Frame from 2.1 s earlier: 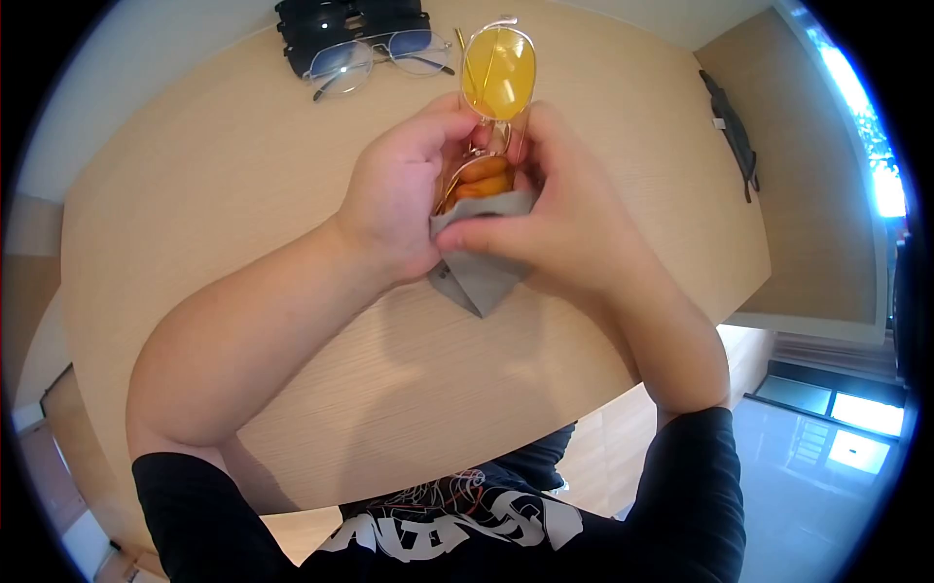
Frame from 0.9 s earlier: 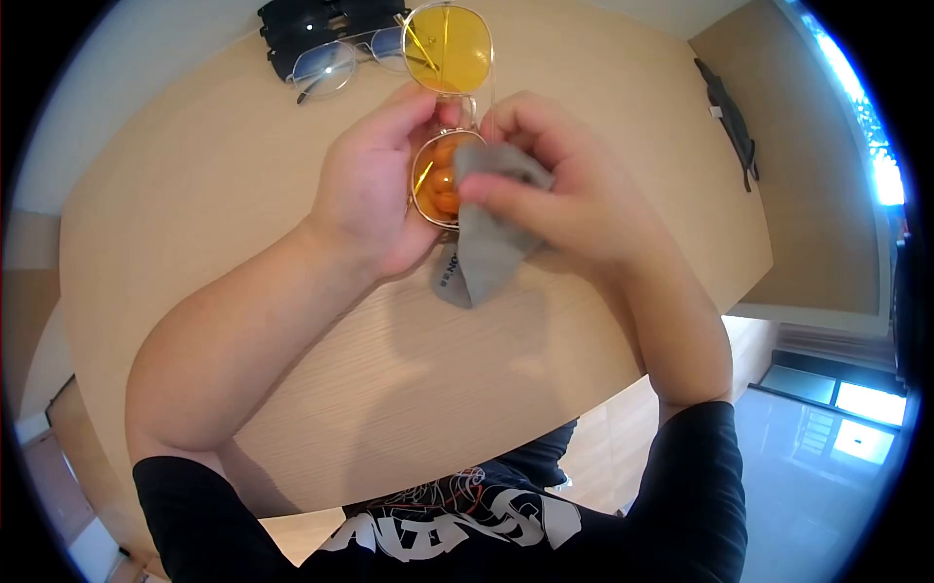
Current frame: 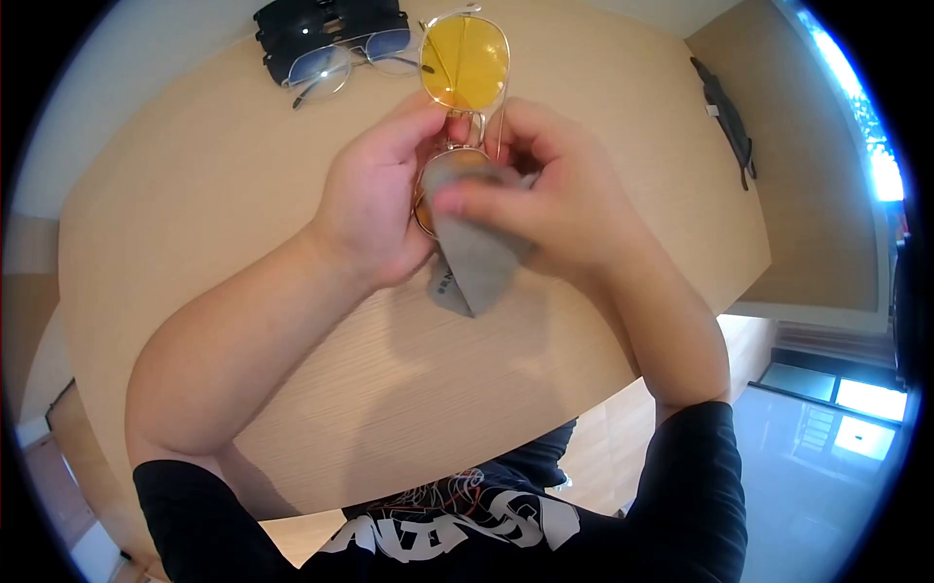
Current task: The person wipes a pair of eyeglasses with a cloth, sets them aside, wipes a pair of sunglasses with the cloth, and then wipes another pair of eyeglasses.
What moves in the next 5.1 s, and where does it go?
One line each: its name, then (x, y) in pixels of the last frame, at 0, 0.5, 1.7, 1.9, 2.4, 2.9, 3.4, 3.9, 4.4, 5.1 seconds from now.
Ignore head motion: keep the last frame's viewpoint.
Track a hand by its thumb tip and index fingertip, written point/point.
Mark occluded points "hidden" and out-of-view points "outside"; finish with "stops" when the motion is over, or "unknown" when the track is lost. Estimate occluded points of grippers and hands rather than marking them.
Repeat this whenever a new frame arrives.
yellow-lens sunglasses with gold wire frame: (463, 131) (473, 150) (491, 193) (491, 192) (509, 144) (479, 142) (485, 120) (502, 102) (530, 82) (470, 98)
gray cleaning cloth: (480, 242) (502, 191) (547, 173) (547, 172) (594, 184) (580, 203) (584, 199) (587, 204) (587, 182) (567, 244)
left hand: (423, 105)/(461, 122) (468, 117)/(499, 131) (505, 157)/(547, 159) (509, 153)/(541, 159) (495, 159)/(484, 163) (479, 156)/(453, 136) (375, 61)/(418, 85) (331, 44)/(336, 34) (368, 48)/(387, 54) (337, 32)/(353, 37)
right hand: (451, 196)/(498, 168) (487, 130)/(513, 135) (554, 93)/(565, 108) (562, 76)/(558, 99) (615, 94)/(601, 92) (559, 133)/(545, 127) (572, 114)/(550, 106) (634, 104)/(608, 101) (660, 87)/(638, 78) (593, 205)/(574, 201)

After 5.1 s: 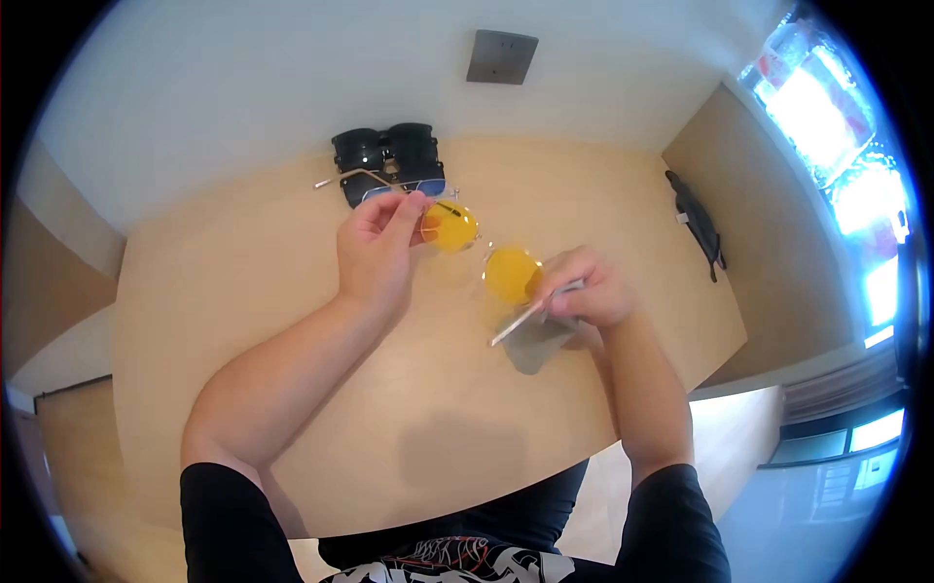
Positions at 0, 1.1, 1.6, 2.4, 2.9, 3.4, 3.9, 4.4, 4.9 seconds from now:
yellow-lens sunglasses with gold wire frame: (485, 248) (478, 339) (472, 337) (503, 319) (497, 349) (498, 343) (488, 311) stops
gray cleaning cloth: (537, 332) (485, 238) (490, 258) (521, 257) (497, 263) (498, 255) (536, 232) (542, 234) (563, 227)
left hand: (412, 195)/(419, 197) (485, 267)/(484, 257) (506, 308)/(472, 251) (510, 298)/(487, 289) (508, 302)/(517, 302) (494, 287)/(503, 290) (493, 261)/(489, 232) (476, 250)/(474, 233) (471, 247)/(473, 234)
right hand: (552, 309)/(541, 307) (500, 279)/(501, 256) (504, 276)/(511, 246) (541, 267)/(559, 254) (518, 282)/(536, 273) (527, 258)/(537, 249) (570, 224)/(580, 216) (578, 211)/(589, 206) (592, 209)/(605, 203)

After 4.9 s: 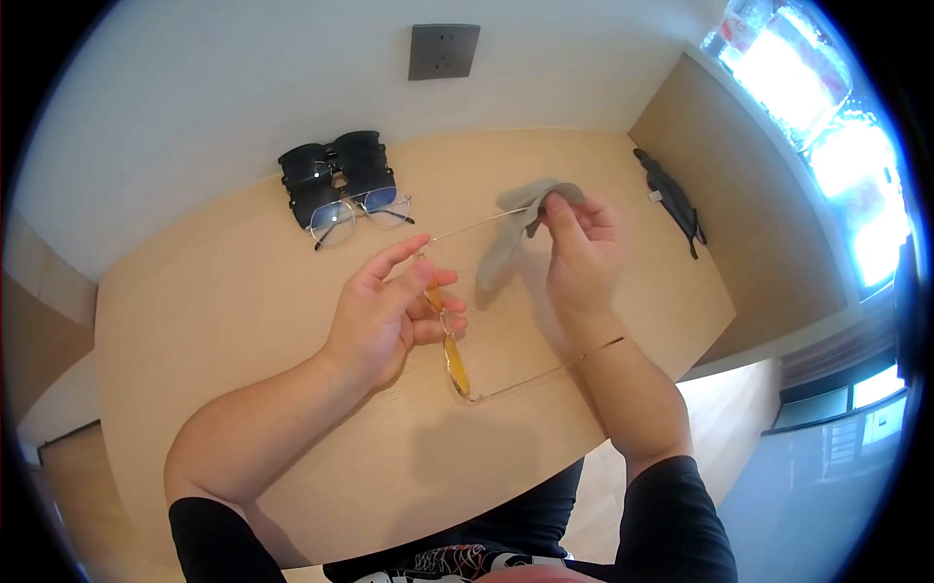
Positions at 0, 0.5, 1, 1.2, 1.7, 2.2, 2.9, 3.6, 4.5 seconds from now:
yellow-lens sunglasses with gold wire frame: (447, 326) (449, 325) (458, 341) (446, 325) (456, 343) (447, 329) (442, 326) (443, 328) (450, 354)
gray cleaning cloth: (521, 223) (512, 230) (470, 254) (505, 233) (469, 257) (504, 242) (528, 229) (490, 250) (491, 268)
left hand: (422, 258)/(427, 242) (428, 259)/(429, 245) (441, 274)/(444, 254) (424, 260)/(426, 244) (442, 278)/(441, 254) (422, 261)/(429, 243) (418, 258)/(424, 247) (422, 262)/(434, 243) (430, 280)/(434, 269)
right hand: (550, 201)/(564, 192) (542, 201)/(552, 195) (474, 251)/(481, 240) (532, 203)/(541, 199) (470, 256)/(476, 244) (518, 213)/(529, 208) (560, 195)/(571, 188) (499, 227)/(509, 219) (509, 241)/(528, 228)

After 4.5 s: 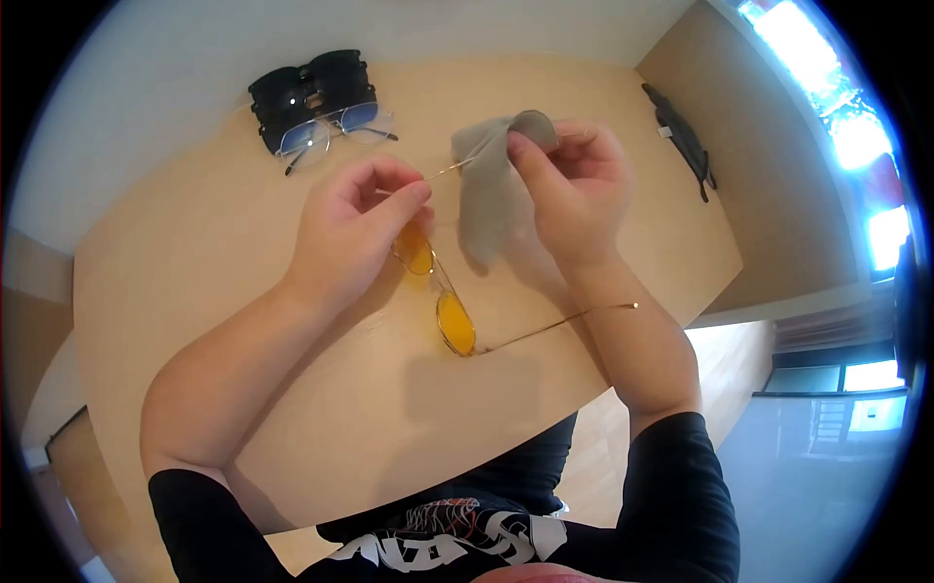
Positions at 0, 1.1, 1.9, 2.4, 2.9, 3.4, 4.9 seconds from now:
yellow-lens sunglasses with gold wire frame: (439, 283) (413, 301) (453, 267) (394, 291) (401, 314) (425, 328) (431, 311)
gray cleaning cloth: (490, 175) (448, 278) (431, 195) (475, 201) (477, 259) (427, 299) (421, 283)
left hand: (414, 194)/(420, 181) (416, 200)/(415, 181) (385, 174)/(379, 157) (375, 177)/(372, 159) (383, 196)/(380, 175) (417, 232)/(418, 216) (402, 212)/(397, 204)
right hand: (512, 143)/(536, 129) (400, 215)/(391, 203) (424, 190)/(427, 200) (496, 158)/(471, 156) (467, 229)/(450, 215) (403, 286)/(412, 243) (398, 276)/(422, 217)

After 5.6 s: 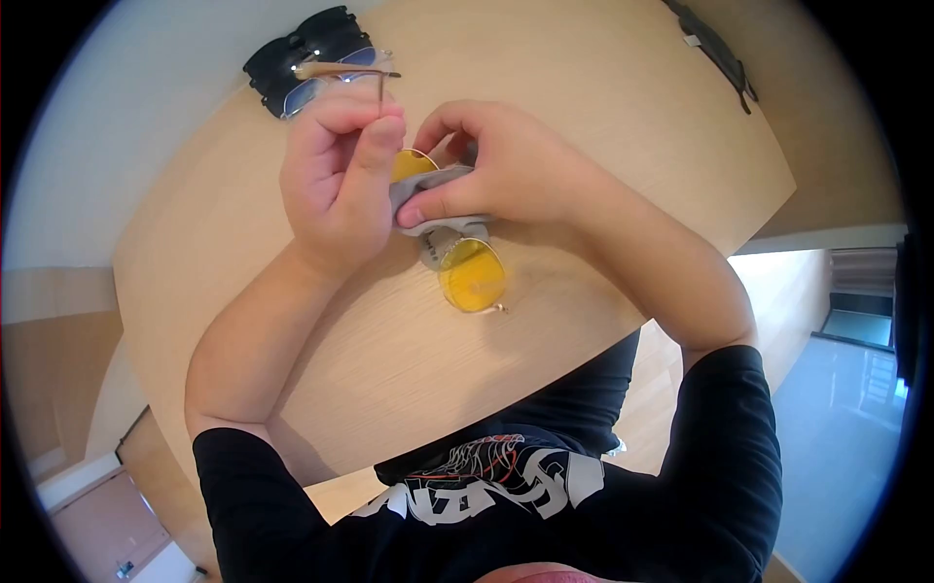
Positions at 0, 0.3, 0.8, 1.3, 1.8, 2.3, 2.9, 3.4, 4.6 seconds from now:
yellow-lens sunglasses with gold wire frame: (450, 233) (459, 232) (464, 233) (467, 244) (457, 237) (455, 232) (418, 260) (397, 246) (436, 200)
gray cleaning cloth: (439, 208) (453, 204) (459, 203) (456, 221) (452, 218) (466, 220) (457, 210) (466, 255) (506, 97)
left hand: (380, 128)/(381, 122) (396, 132)/(401, 118) (392, 138)/(392, 112) (406, 147)/(424, 129) (390, 141)/(401, 122) (360, 131)/(361, 103) (296, 136)/(289, 96) (303, 106)/(306, 72) (303, 105)/(311, 74)
right hand: (419, 222)/(433, 148) (416, 188)/(432, 126) (421, 190)/(437, 125) (430, 208)/(416, 143) (426, 216)/(428, 156) (432, 226)/(434, 183) (400, 212)/(400, 200) (420, 241)/(483, 199) (515, 21)/(517, 25)

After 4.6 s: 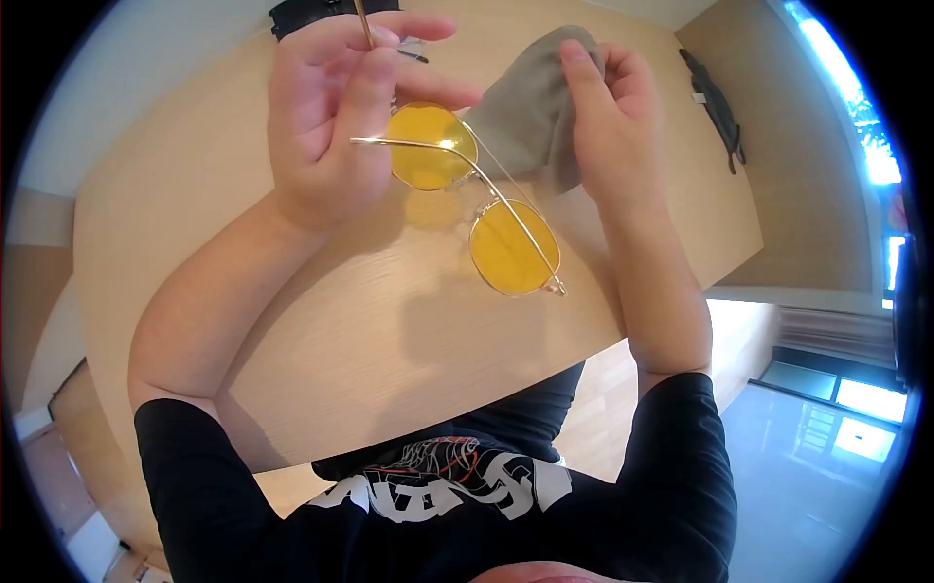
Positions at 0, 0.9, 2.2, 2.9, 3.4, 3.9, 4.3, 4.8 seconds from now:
yellow-lens sunglasses with gold wire frame: (476, 194) (435, 195) (397, 137) (433, 88) (507, 124) (493, 190) (460, 227) (451, 219)
gray cleaning cloth: (537, 112) (452, 209) (438, 151) (494, 83) (531, 55) (503, 80) (484, 114) (512, 126)
left hand: (368, 59)/(392, 30) (363, 75)/(378, 48) (308, 41)/(317, 23) (325, 40)/(332, 20) (402, 99)/(411, 106) (467, 137)/(472, 109) (452, 128)/(462, 108) (432, 112)/(449, 95)
right hand: (573, 47)/(568, 50) (455, 183)/(455, 150) (459, 131)/(461, 94) (542, 65)/(535, 34) (584, 49)/(595, 28) (535, 86)/(543, 61) (493, 118)/(488, 84) (534, 102)/(542, 65)

